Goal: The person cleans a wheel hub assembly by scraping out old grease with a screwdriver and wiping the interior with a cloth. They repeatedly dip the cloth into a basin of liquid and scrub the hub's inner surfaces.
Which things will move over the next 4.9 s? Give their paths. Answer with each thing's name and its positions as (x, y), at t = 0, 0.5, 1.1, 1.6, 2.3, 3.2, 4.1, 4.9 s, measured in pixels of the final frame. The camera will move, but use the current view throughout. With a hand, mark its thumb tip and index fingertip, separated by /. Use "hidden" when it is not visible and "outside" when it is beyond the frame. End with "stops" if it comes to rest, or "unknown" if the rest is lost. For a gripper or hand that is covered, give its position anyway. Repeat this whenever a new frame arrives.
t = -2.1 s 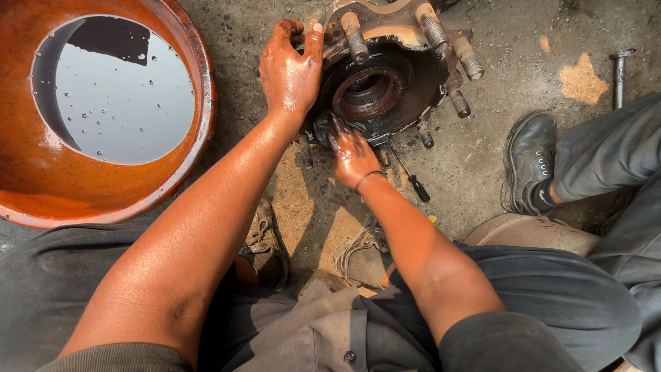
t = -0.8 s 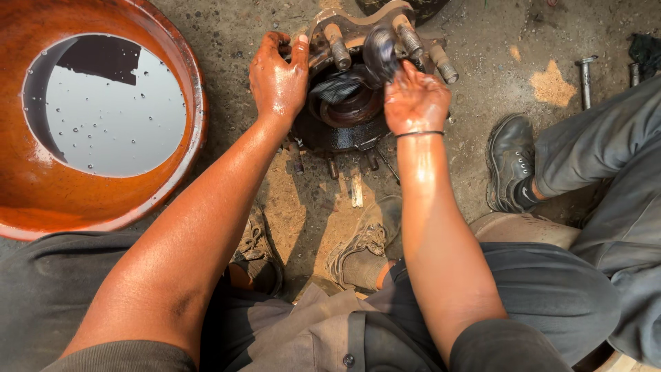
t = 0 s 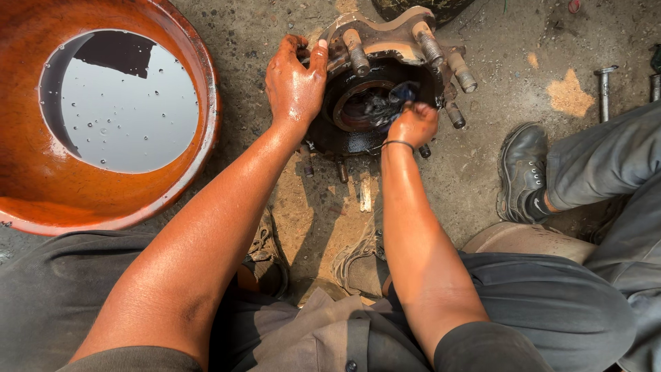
dark greasy cloth: (398, 97) (364, 87) (371, 120) (361, 81) (368, 122) (412, 82) (390, 76) (344, 87)
right hand: (413, 103)/(416, 102) (369, 115)/(371, 74) (376, 126)/(383, 125) (351, 109)/(345, 80) (356, 135)/(367, 130) (400, 83)/(421, 84) (393, 86)/(400, 80) (332, 114)/(334, 107)

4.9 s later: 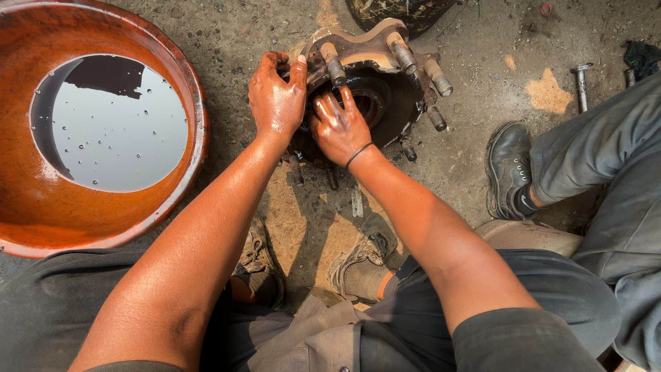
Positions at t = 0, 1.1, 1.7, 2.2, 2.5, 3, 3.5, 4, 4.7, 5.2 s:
dark greasy cloth: (324, 97) (316, 130) (393, 97) (396, 117) (396, 111) (305, 140) (381, 129) (305, 143) (345, 143) (320, 144)
right hand: (314, 124)/(316, 118) (314, 162)/(318, 156) (391, 108)/(401, 99) (395, 128)/(401, 114) (387, 133)/(398, 112) (297, 166)/(301, 148) (378, 157)/(380, 145) (303, 157)/(308, 136) (341, 160)/(344, 155) (331, 146)/(327, 131)

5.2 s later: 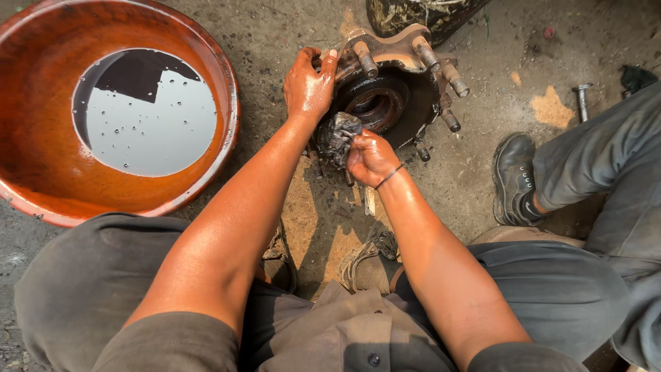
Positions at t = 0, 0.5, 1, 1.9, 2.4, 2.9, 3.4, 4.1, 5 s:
dark greasy cloth: (340, 137) (333, 140) (294, 136) (224, 132) (221, 146) (199, 150) (202, 159) (204, 149) (131, 120)
orange plastic basin: (108, 112) (103, 120) (104, 140) (128, 142) (113, 133) stops
left hand: (333, 51)/(315, 52) (253, 56)/(234, 61) (241, 138)/(218, 131) (255, 194)/(247, 179) (195, 157)/(187, 163) (189, 154)/(192, 170) (188, 153)/(198, 169) (199, 145)/(206, 148) (122, 105)/(145, 95)
right hand: (350, 140)/(348, 126) (348, 144)/(340, 125) (312, 135)/(322, 127) (228, 132)/(220, 131) (228, 141)/(228, 137) (208, 156)/(196, 148) (215, 156)/(214, 151) (183, 131)/(191, 117) (133, 105)/(138, 97)

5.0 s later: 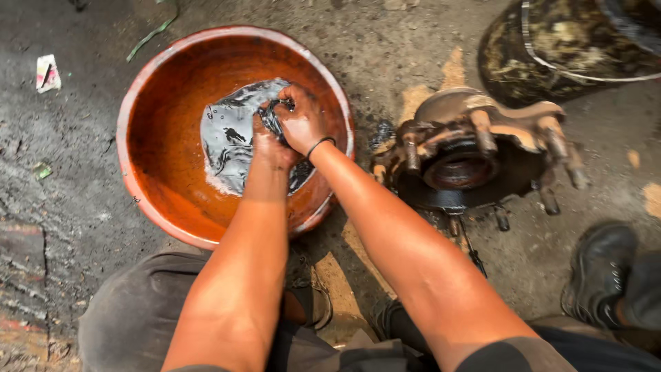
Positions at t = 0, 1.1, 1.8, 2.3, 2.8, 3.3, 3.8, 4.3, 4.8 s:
dark greasy cloth: (273, 118) (326, 42) (324, 90) (316, 80) (312, 148) (424, 129) (502, 172) (490, 152) (507, 183)
left hand: (271, 103)/(292, 100) (300, 1)/(337, 9) outside/(316, 28) unknown
right hand: (282, 107)/(286, 101) (333, 16)/(322, 24) (313, 74)/(300, 60) (302, 47)/(297, 59) (308, 150)/(299, 139) (416, 132)/(447, 106) (484, 175)/(497, 165) (477, 155)/(487, 159) (504, 179)/(499, 190)

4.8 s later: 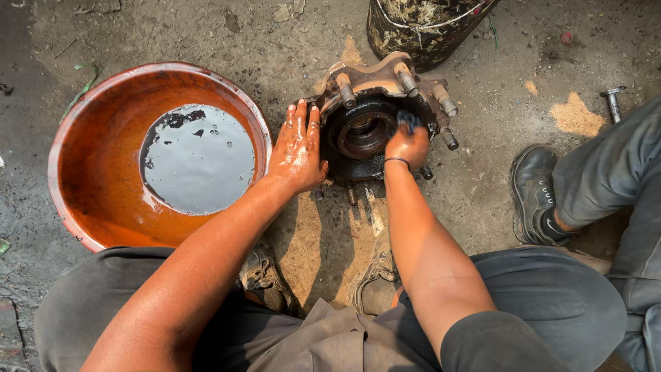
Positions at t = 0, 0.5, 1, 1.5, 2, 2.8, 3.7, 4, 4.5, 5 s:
dark greasy cloth: (408, 121) (406, 117) (404, 113) (386, 104) (371, 99) (397, 137) (396, 129) (342, 158) (396, 140) (389, 145)
right hand: (403, 119)/(407, 130) (329, 128)/(335, 117) (403, 110)/(402, 119) (384, 105)/(391, 111) (356, 121)/(371, 99) (406, 127)/(410, 125) (384, 141)/(407, 119) (359, 149)/(364, 153) (408, 137)/(410, 135) (374, 170)/(392, 148)

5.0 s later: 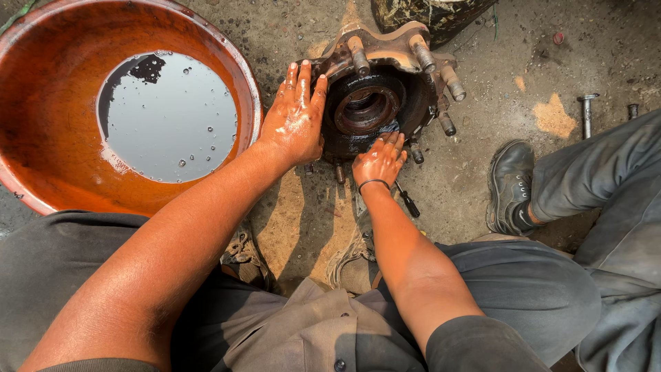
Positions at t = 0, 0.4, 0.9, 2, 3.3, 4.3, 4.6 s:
dark greasy cloth: (384, 134) (336, 137) (357, 151) (377, 124) (351, 163) (357, 167) (359, 150)
left hand: (313, 137)/(318, 75) (319, 136)/(320, 75) (316, 135)/(322, 75) (343, 125)/(349, 84) (332, 90)/(338, 93) (280, 26)/outside (286, 24)/(291, 4)
right hand: (365, 158)/(386, 138) (325, 153)/(331, 141) (365, 156)/(369, 151) (383, 105)/(373, 116) (339, 153)/(338, 138) (366, 138)/(363, 139) (373, 126)/(369, 127)

